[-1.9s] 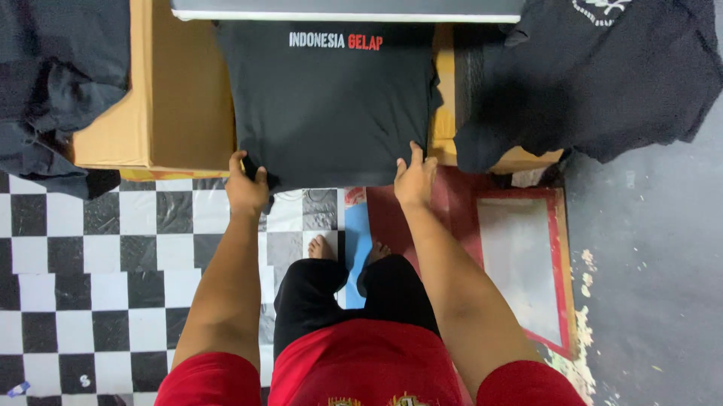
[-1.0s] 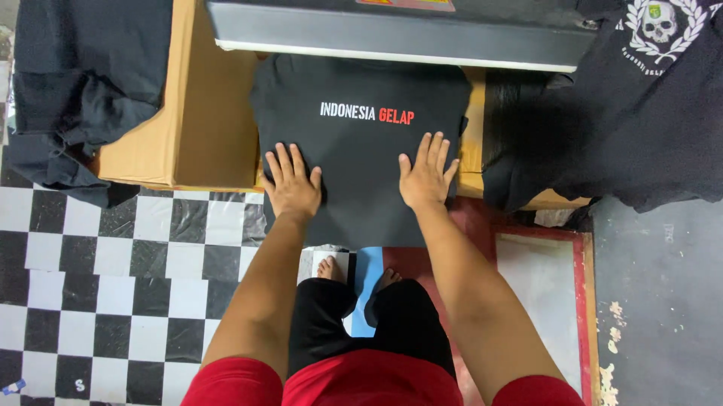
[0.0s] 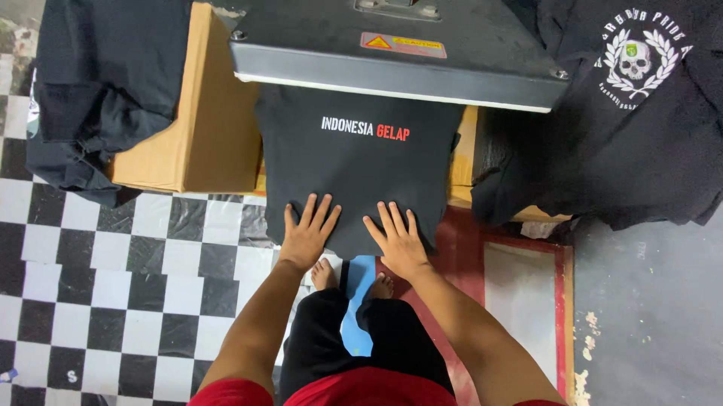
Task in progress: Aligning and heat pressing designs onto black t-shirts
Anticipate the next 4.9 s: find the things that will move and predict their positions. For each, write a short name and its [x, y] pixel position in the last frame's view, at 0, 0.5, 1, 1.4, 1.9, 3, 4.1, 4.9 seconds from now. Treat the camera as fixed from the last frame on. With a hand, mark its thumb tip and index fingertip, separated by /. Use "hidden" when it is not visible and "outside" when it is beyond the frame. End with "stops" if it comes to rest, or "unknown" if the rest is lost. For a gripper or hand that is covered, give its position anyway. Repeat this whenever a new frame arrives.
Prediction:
black t-shirt with red and white slogans: [357, 167] [356, 163] [358, 144] [363, 140] [372, 145] [286, 76] stops
heat press upper plate with lever handle: [398, 36] [398, 36] [398, 36] [398, 36] [398, 36] outside [400, 41] [399, 60]
left hand: [319, 232]/[339, 207] [322, 231]/[348, 200] [327, 189]/[338, 159] [298, 209]/[300, 178] [353, 262]/[352, 212] unknown
right hand: [386, 254]/[365, 216] [382, 247]/[368, 207] [387, 193]/[378, 161] [425, 212]/[422, 174] [400, 253]/[400, 208] unknown

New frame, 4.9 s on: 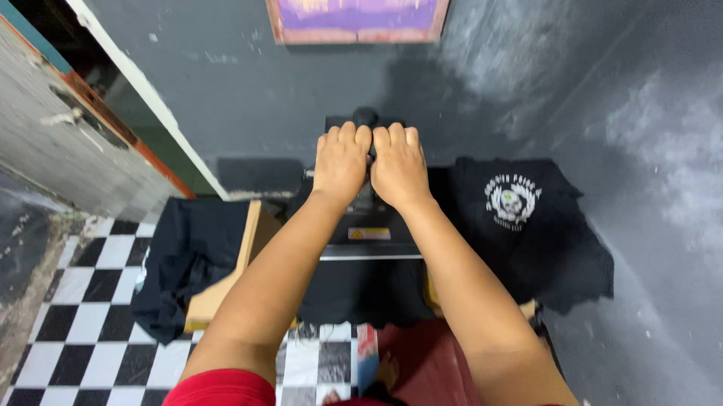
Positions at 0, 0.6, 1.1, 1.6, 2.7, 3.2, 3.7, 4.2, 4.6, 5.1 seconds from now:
heat press upper plate with lever handle: [368, 217] [372, 226] [371, 232] stops
left hand: [365, 147]/[361, 143] [369, 278]/[376, 258] [363, 289]/[367, 278] [362, 292]/[363, 299] [365, 290]/[366, 295] [365, 290]/[366, 296] [365, 289]/[366, 295] [360, 288]/[363, 295] stops
right hand: [380, 158]/[378, 139] [386, 288]/[381, 259] [384, 286]/[381, 291] [386, 287]/[383, 293] [388, 284]/[386, 289] [389, 284]/[386, 289] [388, 285]/[385, 290] [389, 285]/[387, 291] [387, 288]/[385, 292] [384, 290]/[383, 293]

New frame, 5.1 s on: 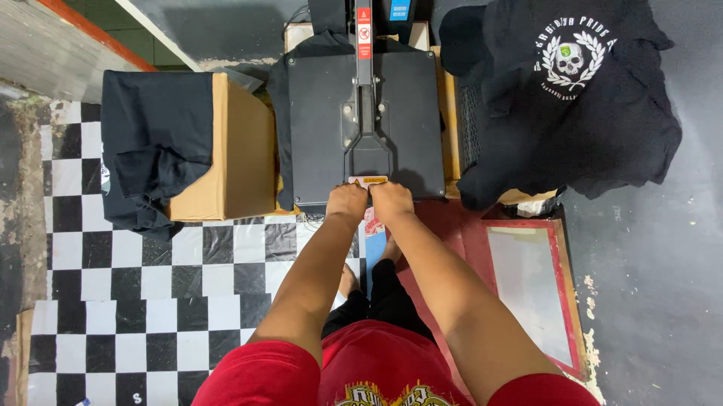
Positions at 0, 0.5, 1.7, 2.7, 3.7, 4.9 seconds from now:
heat press upper plate with lever handle: [365, 126] [365, 127] [365, 127] [365, 133] [359, 110] [358, 90]
left hand: [353, 193]/[356, 200] [352, 194]/[356, 201] [350, 198]/[358, 199] [357, 193]/[341, 174] outside [273, 173]/[260, 135]
right hand: [383, 197]/[382, 199] [380, 197]/[381, 200] [374, 204]/[371, 192] [373, 198]/[372, 173] outside [409, 115]/[406, 90]

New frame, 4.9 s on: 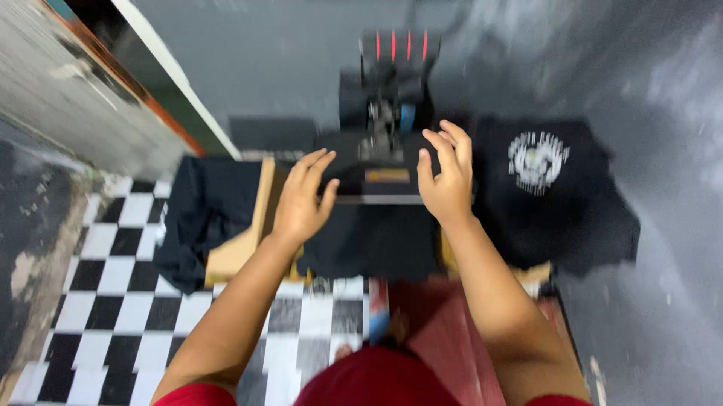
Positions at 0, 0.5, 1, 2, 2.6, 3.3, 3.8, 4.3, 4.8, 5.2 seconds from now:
black t-shirt with red and white slogans: [367, 239] [367, 239] [380, 230] [369, 261] outside outside outside outside outside outside
left hand: [334, 181]/[334, 153] [322, 270]/[318, 267] [307, 269]/[299, 270] [350, 254]/[352, 254] [297, 321]/[285, 299] [272, 351]/[274, 299] [236, 279]/[235, 263] [260, 282]/[257, 271] [268, 277]/[267, 280] [273, 255]/[272, 257]
right hand: [424, 148]/[424, 131] [418, 260]/[419, 251] [426, 263]/[431, 262] [391, 255]/[384, 271] [347, 257]/[349, 248] [330, 292]/[329, 261] [323, 284]/[334, 266] [296, 300]/[297, 282] [332, 265]/[334, 255] [318, 311]/[325, 284]

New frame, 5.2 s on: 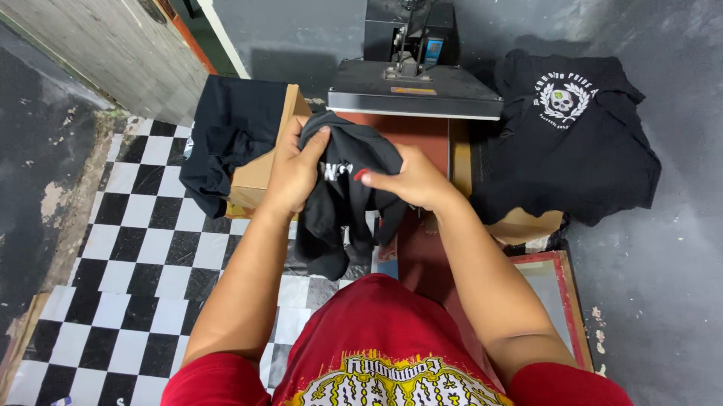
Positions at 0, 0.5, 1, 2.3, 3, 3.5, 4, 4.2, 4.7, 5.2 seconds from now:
black t-shirt with red and white slogans: [348, 186] [411, 185] [444, 194] [400, 194] [353, 191] [357, 197] [366, 200] [378, 207] [398, 211] [387, 209]
left hand: [321, 128]/[319, 131] [395, 176]/[374, 125] [408, 181]/[395, 140] [370, 206]/[360, 191] [308, 175]/[291, 153] [306, 168]/[290, 153] [288, 160]/[290, 159] [300, 160]/[302, 161] [328, 167]/[325, 170] [326, 180]/[318, 184]
right hand: [358, 181]/[365, 162] [429, 177]/[432, 151] [468, 177]/[468, 147] [430, 143]/[438, 126] [422, 158]/[428, 145] [428, 163]/[430, 154] [443, 160]/[440, 164] [451, 168]/[455, 175] [473, 177]/[472, 179] [451, 203]/[458, 212]

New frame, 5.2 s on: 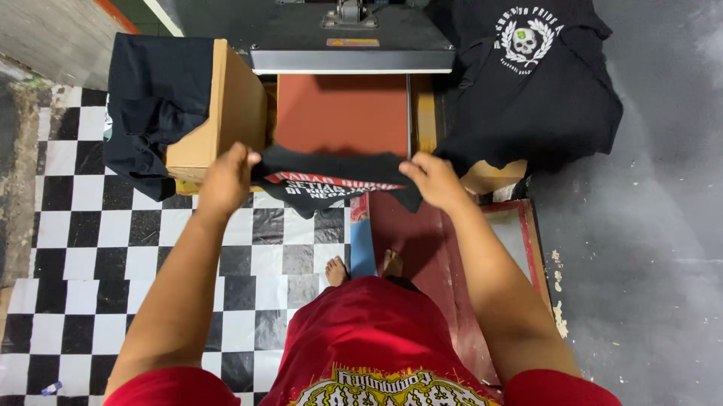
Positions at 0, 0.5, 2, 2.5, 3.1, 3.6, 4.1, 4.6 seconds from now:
black t-shirt with red and white slogans: [333, 183] [327, 177] [339, 155] [342, 163] [339, 148] [343, 124] [344, 117] [349, 139]
left hand: [256, 158]/[250, 163] [246, 157]/[249, 151] [286, 176]/[275, 176] [278, 197]/[272, 201] [258, 114]/[252, 109] [299, 147]/[273, 133] [283, 149]/[278, 149] [300, 185]/[285, 191]
right hand: [404, 168]/[413, 176] [401, 175]/[400, 169] [390, 169]/[404, 171] [415, 188]/[421, 188] [425, 116]/[430, 107] [391, 138]/[408, 134] [398, 139]/[403, 141] [405, 171]/[416, 165]

